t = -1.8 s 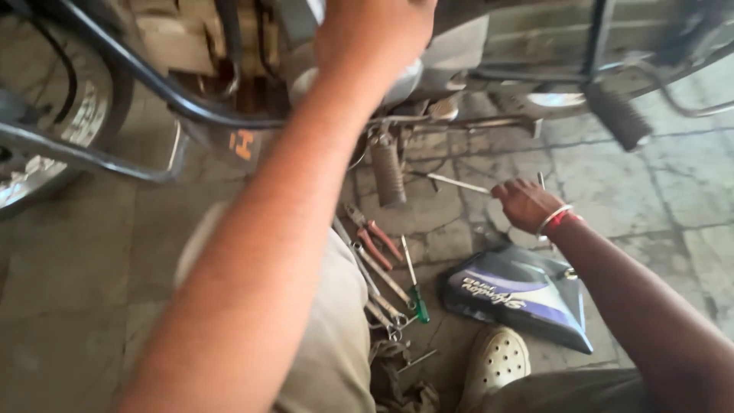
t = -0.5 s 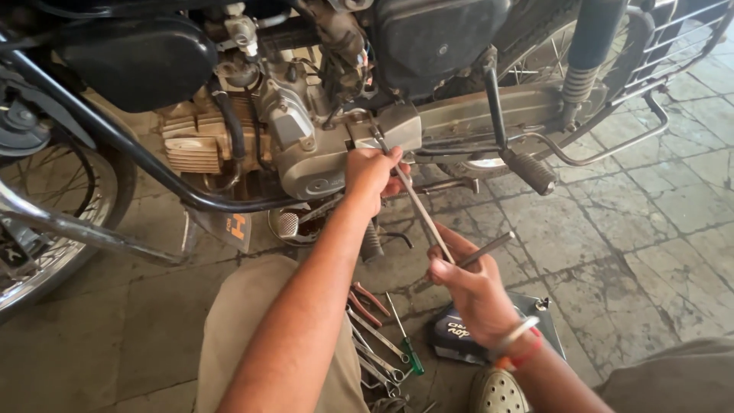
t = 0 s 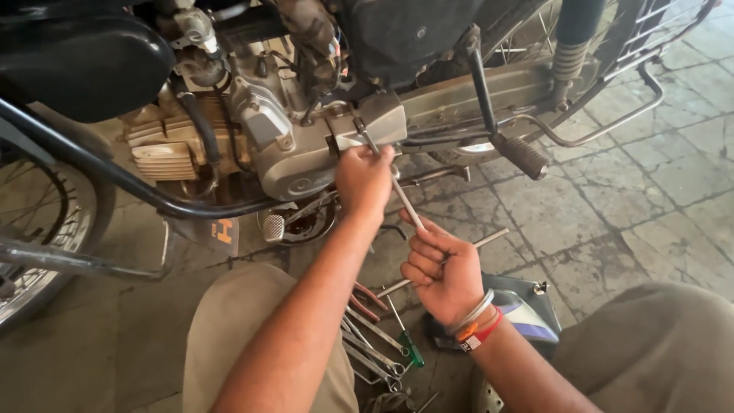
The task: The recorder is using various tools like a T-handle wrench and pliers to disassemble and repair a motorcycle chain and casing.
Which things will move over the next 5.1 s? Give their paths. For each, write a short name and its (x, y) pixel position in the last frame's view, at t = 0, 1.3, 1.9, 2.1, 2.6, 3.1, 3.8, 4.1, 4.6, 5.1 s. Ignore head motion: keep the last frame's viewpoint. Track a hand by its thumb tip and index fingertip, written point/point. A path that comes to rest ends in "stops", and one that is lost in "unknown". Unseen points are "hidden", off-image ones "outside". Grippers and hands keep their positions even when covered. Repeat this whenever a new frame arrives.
steel T-handle socket wrench: (398, 189) (388, 192) (389, 194) (388, 191) (390, 187) (386, 187) (389, 247) (377, 238) stops
left hand: (389, 149)/(389, 159) (477, 269)/(473, 271) (508, 244)/(485, 257) (501, 237)/(491, 244) (516, 252)/(475, 261) (374, 202)/(379, 258) (390, 234)/(399, 245) (391, 240)/(395, 242) (397, 243)/(394, 236) (425, 266)/(374, 237)
right hand: (424, 227)/(402, 213) (429, 252)/(408, 221) (428, 242)/(402, 217) (406, 241)/(383, 224) (388, 243)/(384, 246) (416, 266)/(422, 237) (416, 289)/(402, 298) (399, 270)/(393, 277) (396, 270)/(392, 270) (409, 260)/(375, 246)

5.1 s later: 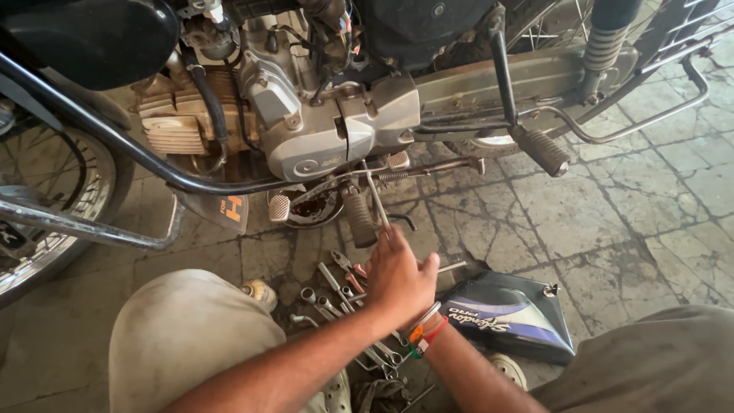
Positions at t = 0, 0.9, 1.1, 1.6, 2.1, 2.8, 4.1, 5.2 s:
left hand: (434, 258)/(382, 225) (453, 276)/(437, 286) (425, 248)/(410, 271) (395, 238)/(390, 237) (411, 241)/(392, 241) (400, 251)/(383, 250) (400, 238)/(388, 236) (399, 241)/(387, 241)
right hand: (418, 250)/(383, 234) (447, 267)/(438, 272) (388, 278)/(388, 263) (402, 275)/(404, 252) (424, 262)/(418, 273) (387, 301)/(398, 270) (392, 318)/(405, 287) (402, 318)/(419, 283)

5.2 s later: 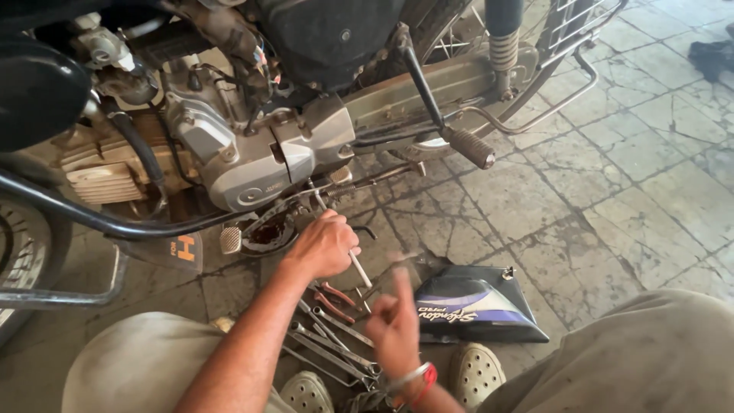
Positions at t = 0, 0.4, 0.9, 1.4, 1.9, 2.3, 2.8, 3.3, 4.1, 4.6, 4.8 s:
steel T-handle socket wrench: (339, 235) (339, 235) (344, 235) (346, 231) (388, 253) (355, 214) (345, 197) (348, 200) (340, 200) (337, 198) (336, 196)
left hand: (359, 251)/(348, 253) (358, 248)/(347, 247) (349, 245)/(346, 248) (343, 239)/(347, 239) (373, 261)/(372, 263) (358, 225)/(351, 228) (343, 194)/(341, 189) (355, 198)/(367, 210) (348, 197)/(361, 205) (345, 194)/(356, 204) (345, 192)/(356, 201)
right hand: (374, 324)/(384, 287) (371, 333)/(385, 302) (367, 329)/(358, 288) (380, 330)/(394, 275) (372, 338)/(369, 321) (387, 294)/(374, 279) (385, 256)/(362, 257) (372, 316)/(364, 287) (375, 311)/(373, 261) (373, 310)/(369, 261) (385, 307)/(402, 246)

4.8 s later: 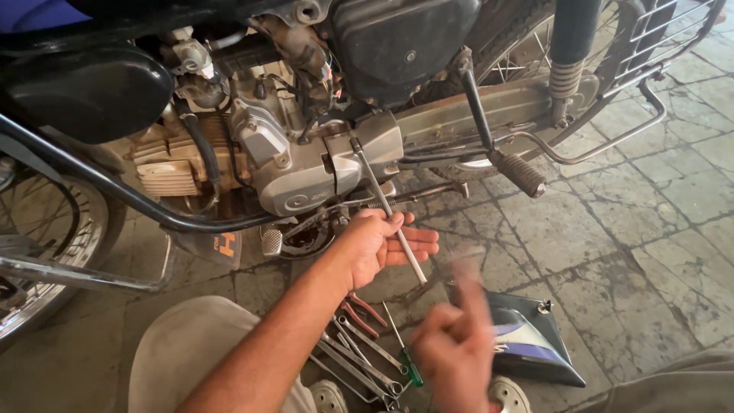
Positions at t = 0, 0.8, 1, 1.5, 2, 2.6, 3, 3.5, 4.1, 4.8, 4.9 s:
steel T-handle socket wrench: (390, 215) (391, 216) (395, 217) (390, 215) (390, 220) (390, 217) (386, 223) (397, 238) (432, 304) (415, 307) (414, 307)
grey metal sprocket cover: (365, 149) (365, 149) (365, 149) (365, 149) (365, 149) (365, 149) (365, 149) (365, 149) (391, 153) (396, 155) (398, 154)
left hand: (399, 211)/(408, 221) (397, 212)/(409, 222) (398, 209)/(409, 219) (392, 211)/(406, 221) (390, 204)/(403, 215) (387, 201)/(401, 210) (380, 198)/(397, 209) (401, 223)/(412, 233) (437, 306)/(427, 315) (419, 311)/(411, 315) (418, 313)/(410, 313)
right hand: (430, 331)/(451, 271) (432, 307)/(421, 302) (456, 291)/(418, 302) (435, 305)/(417, 308) (403, 320)/(400, 317) (404, 314)/(411, 318) (419, 307)/(415, 295) (486, 185)/(483, 200) (416, 135)/(412, 131) (424, 129)/(424, 135) (424, 131)/(423, 136)

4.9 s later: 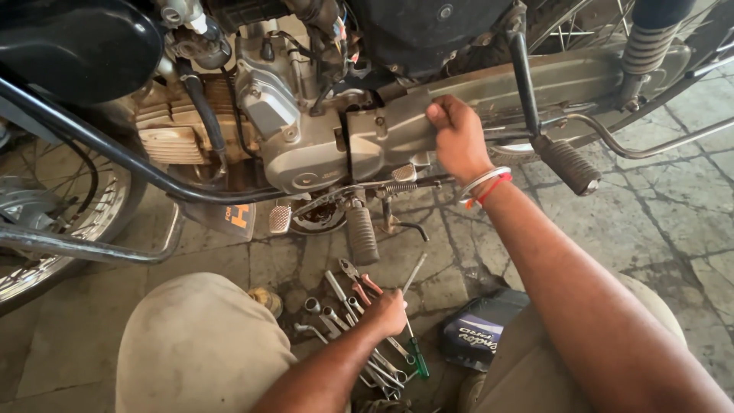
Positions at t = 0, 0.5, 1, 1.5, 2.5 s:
grey metal sprocket cover: (395, 131) (396, 134) (404, 132) (409, 130) (499, 164)
left hand: (408, 305)/(400, 303) (352, 271)/(348, 279) (263, 224)/(271, 221) (261, 222)/(266, 225) (281, 233)/(286, 231)
right hand: (429, 105)/(429, 111) (430, 107)/(430, 113) (440, 106)/(439, 111) (448, 102)/(446, 111) (571, 122)/(553, 132)

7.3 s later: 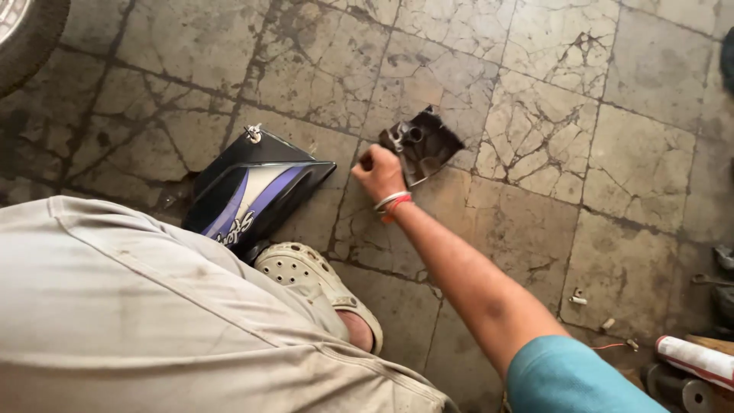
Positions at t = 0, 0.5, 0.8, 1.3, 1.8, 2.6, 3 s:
grey metal sprocket cover: (424, 146) (509, 73) hidden hidden hidden hidden hidden
small dark bolt: (364, 162) (438, 86) hidden hidden hidden outside outside
right hand: (358, 162)/(369, 158) (442, 80)/(454, 82) outside outside (13, 299)/(18, 281) (134, 323)/(133, 315) (209, 356)/(221, 332)

